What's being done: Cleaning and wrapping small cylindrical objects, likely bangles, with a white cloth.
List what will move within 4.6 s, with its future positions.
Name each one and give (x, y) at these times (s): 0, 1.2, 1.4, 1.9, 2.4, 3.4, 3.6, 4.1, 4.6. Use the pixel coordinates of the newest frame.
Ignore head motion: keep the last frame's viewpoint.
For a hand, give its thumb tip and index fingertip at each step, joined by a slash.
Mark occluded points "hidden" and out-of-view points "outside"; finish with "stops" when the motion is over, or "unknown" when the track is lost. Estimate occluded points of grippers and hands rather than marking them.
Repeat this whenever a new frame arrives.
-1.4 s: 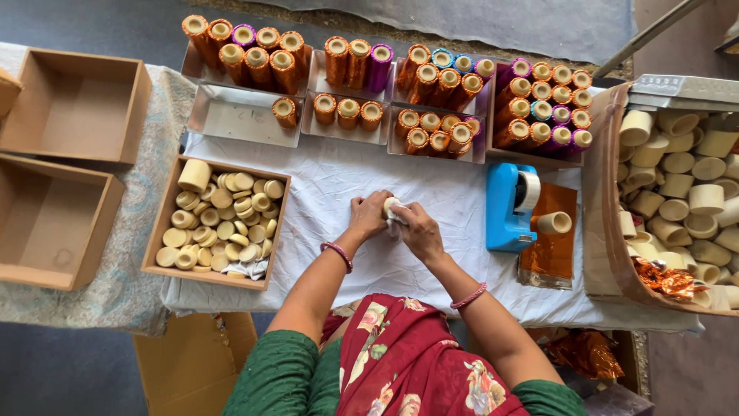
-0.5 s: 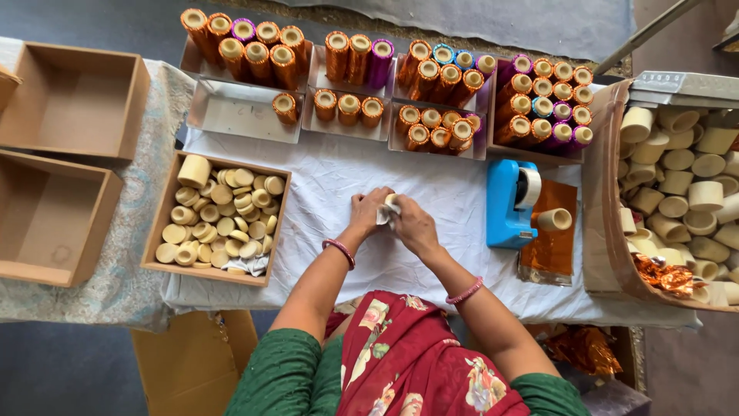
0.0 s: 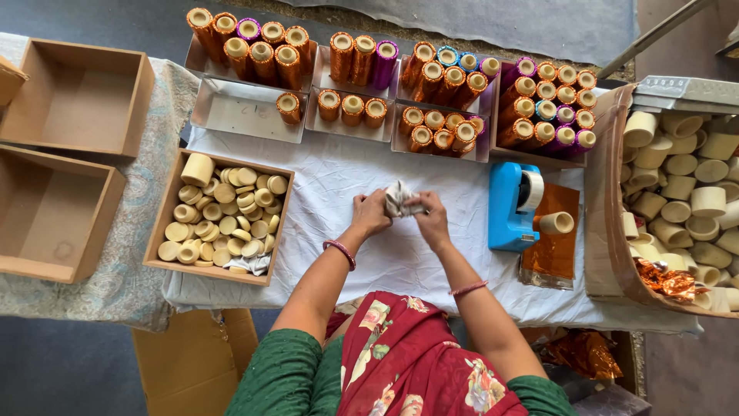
white wiping cloth: (400, 200) (396, 212) (397, 210) (402, 207) (390, 209) (393, 208) (387, 215) (409, 205) (412, 210)
left hand: (391, 217)/(392, 199) (399, 220)/(394, 199) (399, 215)/(394, 199) (394, 219)/(393, 202) (394, 219)/(392, 202) (396, 220)/(389, 203) (395, 221)/(392, 202) (394, 226)/(389, 201) (399, 202)/(384, 195)
right hand: (414, 211)/(406, 202) (416, 199)/(409, 191) (410, 210)/(404, 198) (407, 213)/(401, 199) (404, 213)/(396, 203) (403, 215)/(396, 204) (400, 220)/(389, 213) (416, 211)/(412, 198) (406, 209)/(403, 200)

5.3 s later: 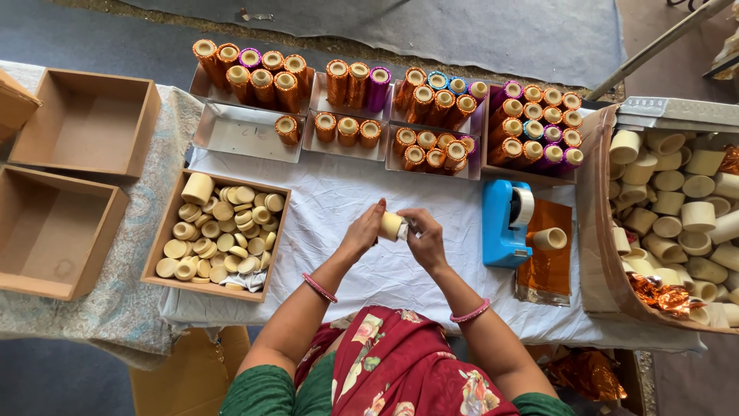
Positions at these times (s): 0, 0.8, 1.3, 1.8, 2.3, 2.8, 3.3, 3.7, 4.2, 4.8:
white wiping cloth: (405, 230) (403, 232) (409, 225) (393, 221) (401, 212) (403, 209) (398, 217) (403, 218) (390, 224) (390, 216)
left hand: (382, 202)/(383, 217) (386, 204)/(376, 207) (386, 210)/(385, 217) (376, 208)/(381, 226) (368, 198)/(380, 212) (385, 207)/(395, 227) (388, 210)/(401, 229) (380, 204)/(393, 212) (382, 209)/(392, 228) (382, 212)/(390, 233)
right hand: (406, 225)/(400, 214) (397, 237)/(397, 229) (403, 222)/(399, 210) (400, 227)/(397, 213) (406, 223)/(409, 201) (402, 225)/(401, 208) (413, 218)/(412, 198) (405, 223)/(402, 209) (398, 226)/(389, 216) (398, 229)/(394, 219)

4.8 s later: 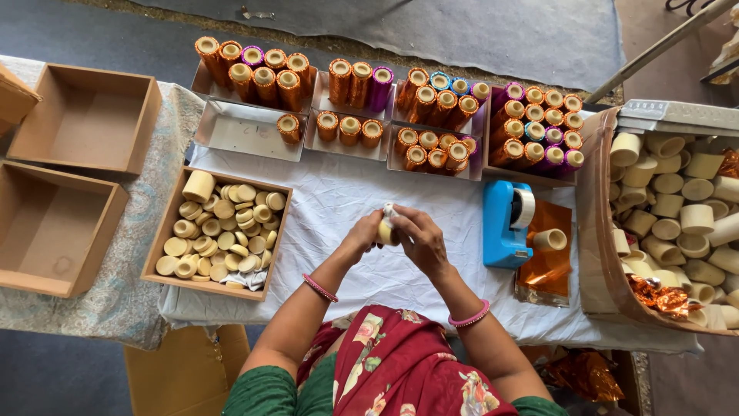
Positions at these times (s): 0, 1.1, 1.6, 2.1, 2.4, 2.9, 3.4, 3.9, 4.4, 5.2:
small cream cylindrical cup: (387, 231) (394, 224) (396, 223) (396, 218) (393, 212) (370, 213) (392, 216) (388, 224) (384, 222) (391, 221)
white wiping cloth: (390, 214) (398, 204) (410, 219) (415, 222) (412, 224) (387, 231) (405, 228) (403, 228) (399, 222) (413, 219)
left hand: (381, 210)/(389, 232) (384, 204)/(385, 218) (388, 209)/(387, 203) (394, 215)/(386, 206) (395, 210)/(387, 198) (368, 196)/(363, 206) (392, 205)/(385, 201) (384, 209)/(388, 226) (379, 203)/(373, 207) (401, 226)/(390, 209)
right hand: (398, 228)/(394, 217) (408, 218)/(401, 209) (410, 221)/(407, 210) (407, 218)/(408, 211) (409, 228)/(412, 220) (395, 234)/(395, 227) (396, 222)/(390, 218) (398, 225)/(396, 212) (393, 232)/(394, 231) (408, 224)/(416, 211)

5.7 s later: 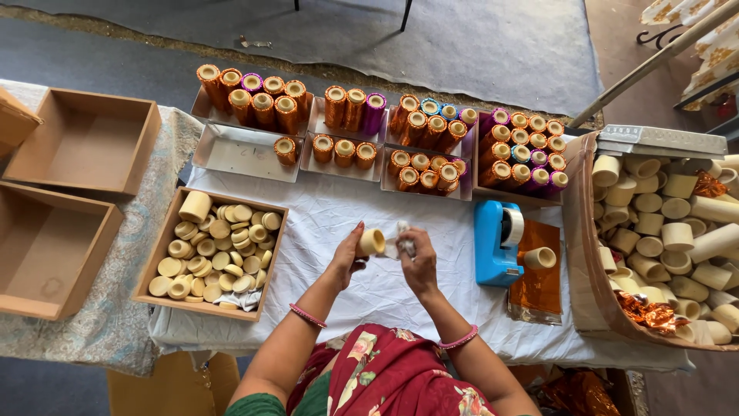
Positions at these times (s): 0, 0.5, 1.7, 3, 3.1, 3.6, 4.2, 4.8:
white wiping cloth: (401, 242) (398, 236) (382, 238) (381, 240) (388, 235) (387, 226) (386, 231) (379, 230)
left hand: (363, 225)/(372, 240) (380, 237)/(370, 231) (354, 214)/(370, 230) (366, 228)/(374, 234) (370, 225)/(367, 230) (390, 251)/(376, 226) (384, 247)/(379, 222) (377, 233)/(371, 216)
right hand: (398, 245)/(401, 237) (392, 245)/(398, 238) (385, 251)/(379, 243) (374, 258)/(376, 247) (385, 243)/(387, 234) (389, 238)/(386, 230) (390, 240)/(388, 226) (384, 238)/(378, 231)

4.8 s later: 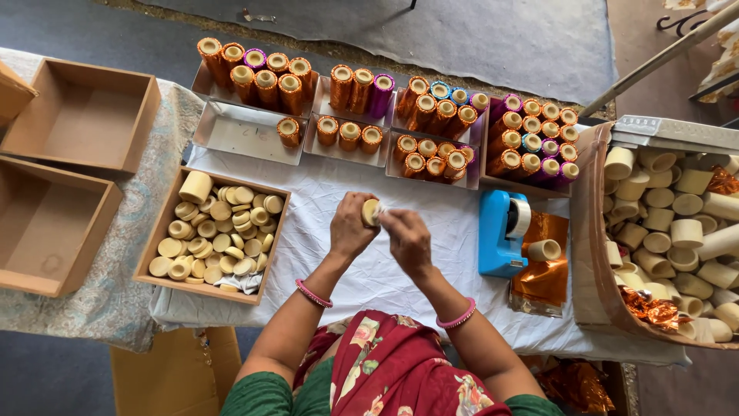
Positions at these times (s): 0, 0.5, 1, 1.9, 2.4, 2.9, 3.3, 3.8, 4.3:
small cream cylindrical cup: (371, 213) (380, 223) (372, 210) (378, 233) (382, 226) (382, 224) (379, 226) (394, 214) (379, 227)
white wiping cloth: (382, 215) (385, 212) (406, 217) (384, 225) (394, 241) (394, 244) (395, 227) (402, 238) (412, 220)
left hand: (380, 218)/(375, 201) (383, 230)/(381, 209) (390, 220)/(371, 198) (376, 211)/(375, 233) (374, 209)/(373, 213) (379, 210)/(374, 210) (371, 209)/(372, 212) (398, 217)/(382, 200) (366, 205)/(376, 211)
right hand: (387, 224)/(381, 216) (394, 219)/(387, 210) (410, 211)/(415, 197) (392, 236)/(381, 225) (390, 228)/(384, 220) (391, 223)/(384, 223) (392, 226)/(389, 213) (407, 216)/(398, 217) (414, 223)/(403, 220)

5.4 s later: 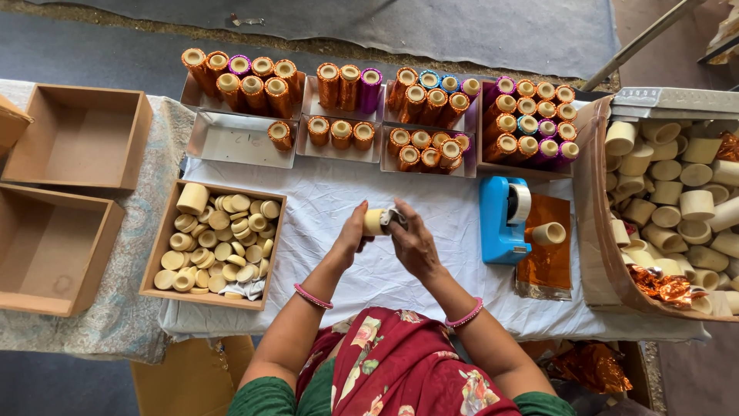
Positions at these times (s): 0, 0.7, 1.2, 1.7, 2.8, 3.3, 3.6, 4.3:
white wiping cloth: (393, 218) (391, 250) (381, 220) (398, 238) (390, 224) (393, 212) (395, 224) (405, 230)
left hand: (364, 203)/(376, 225) (380, 210)/(375, 210) (371, 212)/(378, 237) (383, 218)/(373, 213) (361, 202)/(363, 219) (379, 209)/(365, 201) (373, 212)/(373, 228) (385, 212)/(374, 197)
right hand: (391, 228)/(389, 221) (386, 228)/(377, 234) (389, 230)/(382, 223) (397, 231)/(392, 217) (391, 233)/(385, 221) (401, 210)/(383, 208) (391, 234)/(391, 227) (405, 215)/(398, 210)

